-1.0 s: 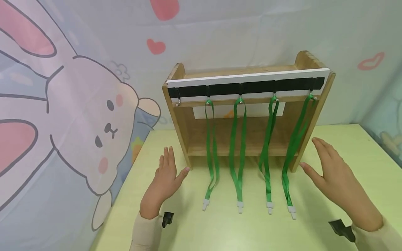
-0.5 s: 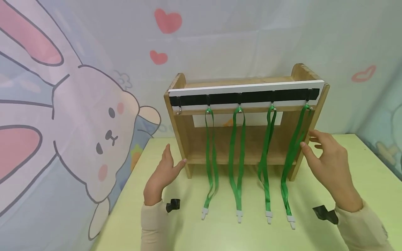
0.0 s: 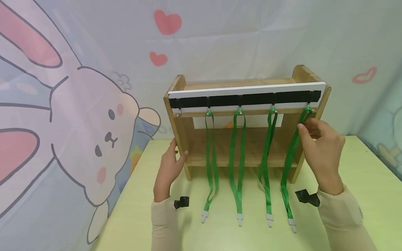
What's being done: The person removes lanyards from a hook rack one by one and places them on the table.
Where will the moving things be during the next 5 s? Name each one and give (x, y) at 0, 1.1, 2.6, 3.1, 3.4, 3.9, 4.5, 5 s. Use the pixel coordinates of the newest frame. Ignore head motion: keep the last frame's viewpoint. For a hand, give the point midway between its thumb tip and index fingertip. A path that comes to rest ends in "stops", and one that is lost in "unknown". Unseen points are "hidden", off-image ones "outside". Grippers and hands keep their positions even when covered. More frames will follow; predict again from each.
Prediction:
green lanyard with white clip: (289, 164) (291, 163) (294, 204) (288, 203) (286, 205) (285, 205) stops
right hand: (295, 123) (302, 129) (292, 180) (280, 184) (277, 187) (276, 189) (281, 182) (283, 163)

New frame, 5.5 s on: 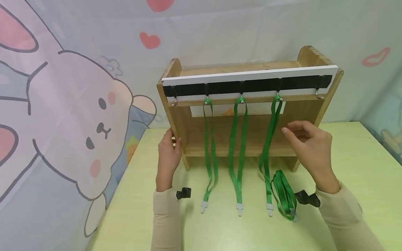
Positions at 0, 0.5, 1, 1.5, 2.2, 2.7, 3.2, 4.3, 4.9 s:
green lanyard with white clip: (266, 152) (266, 152) (266, 151) (269, 153) (267, 160) (268, 170) (265, 181) (260, 190) (261, 190)
right hand: (280, 129) (269, 118) (268, 113) (272, 121) (269, 136) (269, 150) (266, 161) (259, 175) (261, 177)

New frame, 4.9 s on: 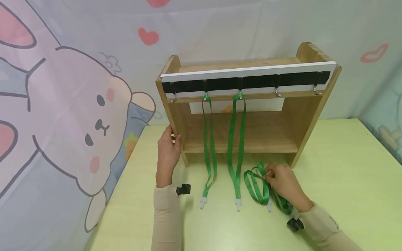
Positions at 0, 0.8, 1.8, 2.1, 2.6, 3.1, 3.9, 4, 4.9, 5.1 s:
green lanyard with white clip: (259, 185) (250, 191) stops
green lanyard with white clip: (236, 153) (236, 153) (236, 153) (236, 153) (236, 153) (232, 153) (236, 155) (237, 155) (236, 164) (236, 165)
right hand: (259, 173) (264, 166) (258, 129) (252, 123) (237, 120) (228, 119) (238, 120) (238, 121) (240, 140) (239, 144)

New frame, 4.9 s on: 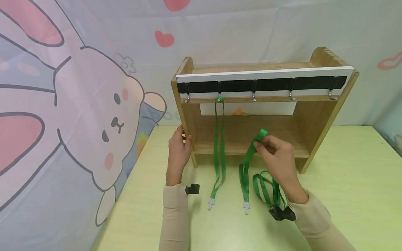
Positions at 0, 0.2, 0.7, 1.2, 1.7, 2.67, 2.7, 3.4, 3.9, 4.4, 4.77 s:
green lanyard with white clip: (246, 166) (245, 167) (245, 170) (245, 171) (245, 175) (239, 182) (239, 182) (238, 186) stops
right hand: (250, 143) (250, 146) (247, 151) (250, 153) (245, 159) (238, 173) (238, 173) (238, 179) (241, 180) (242, 172) (240, 158)

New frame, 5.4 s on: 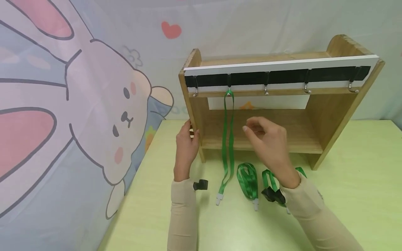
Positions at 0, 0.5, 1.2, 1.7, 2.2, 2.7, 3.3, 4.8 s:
green lanyard with white clip: (228, 148) (228, 148) (224, 147) (226, 147) (227, 146) (227, 147) (219, 155) (220, 178)
right hand: (242, 126) (224, 122) (217, 119) (218, 117) (224, 112) (224, 114) (215, 131) (214, 167)

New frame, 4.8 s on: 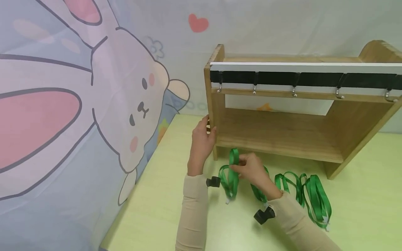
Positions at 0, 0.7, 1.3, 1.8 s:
right hand: (227, 165) (233, 172) (229, 172) (233, 169)

